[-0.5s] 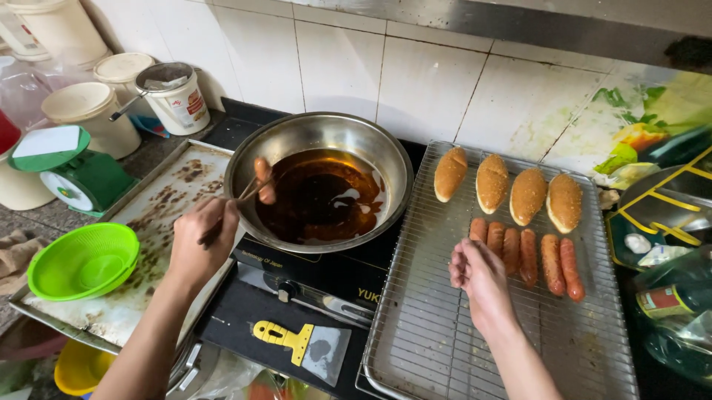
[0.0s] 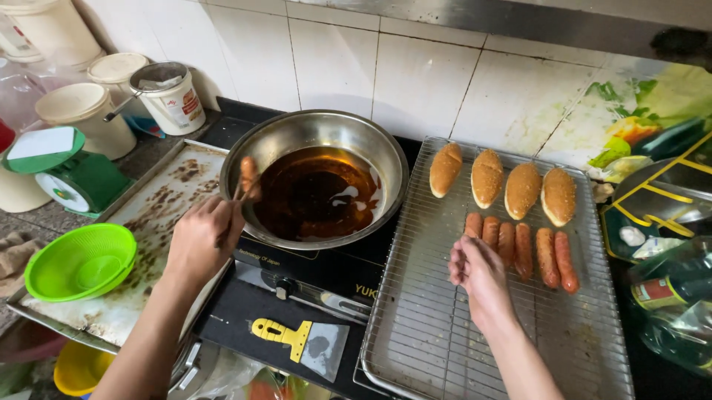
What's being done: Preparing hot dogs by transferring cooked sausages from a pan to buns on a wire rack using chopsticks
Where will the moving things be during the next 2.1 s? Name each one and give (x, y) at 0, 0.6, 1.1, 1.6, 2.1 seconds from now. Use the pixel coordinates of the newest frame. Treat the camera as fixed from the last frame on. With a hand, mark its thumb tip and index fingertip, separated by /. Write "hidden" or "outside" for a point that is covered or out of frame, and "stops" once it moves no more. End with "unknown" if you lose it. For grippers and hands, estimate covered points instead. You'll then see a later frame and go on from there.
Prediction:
cooked sausage: (250, 179) (314, 161) (471, 229) (476, 231) (495, 236)
pair of wooden chopsticks: (234, 209) (275, 200) (449, 223) (442, 218) (485, 290)
left hand: (241, 208)/(231, 223) (282, 194)/(276, 210) (452, 215)/(432, 232) (444, 205)/(429, 228) (491, 304)/(476, 308)
right hand: (462, 241)/(457, 250) (480, 242)/(474, 251) (557, 278)/(554, 284) (563, 279)/(559, 285) (572, 289)/(571, 298)

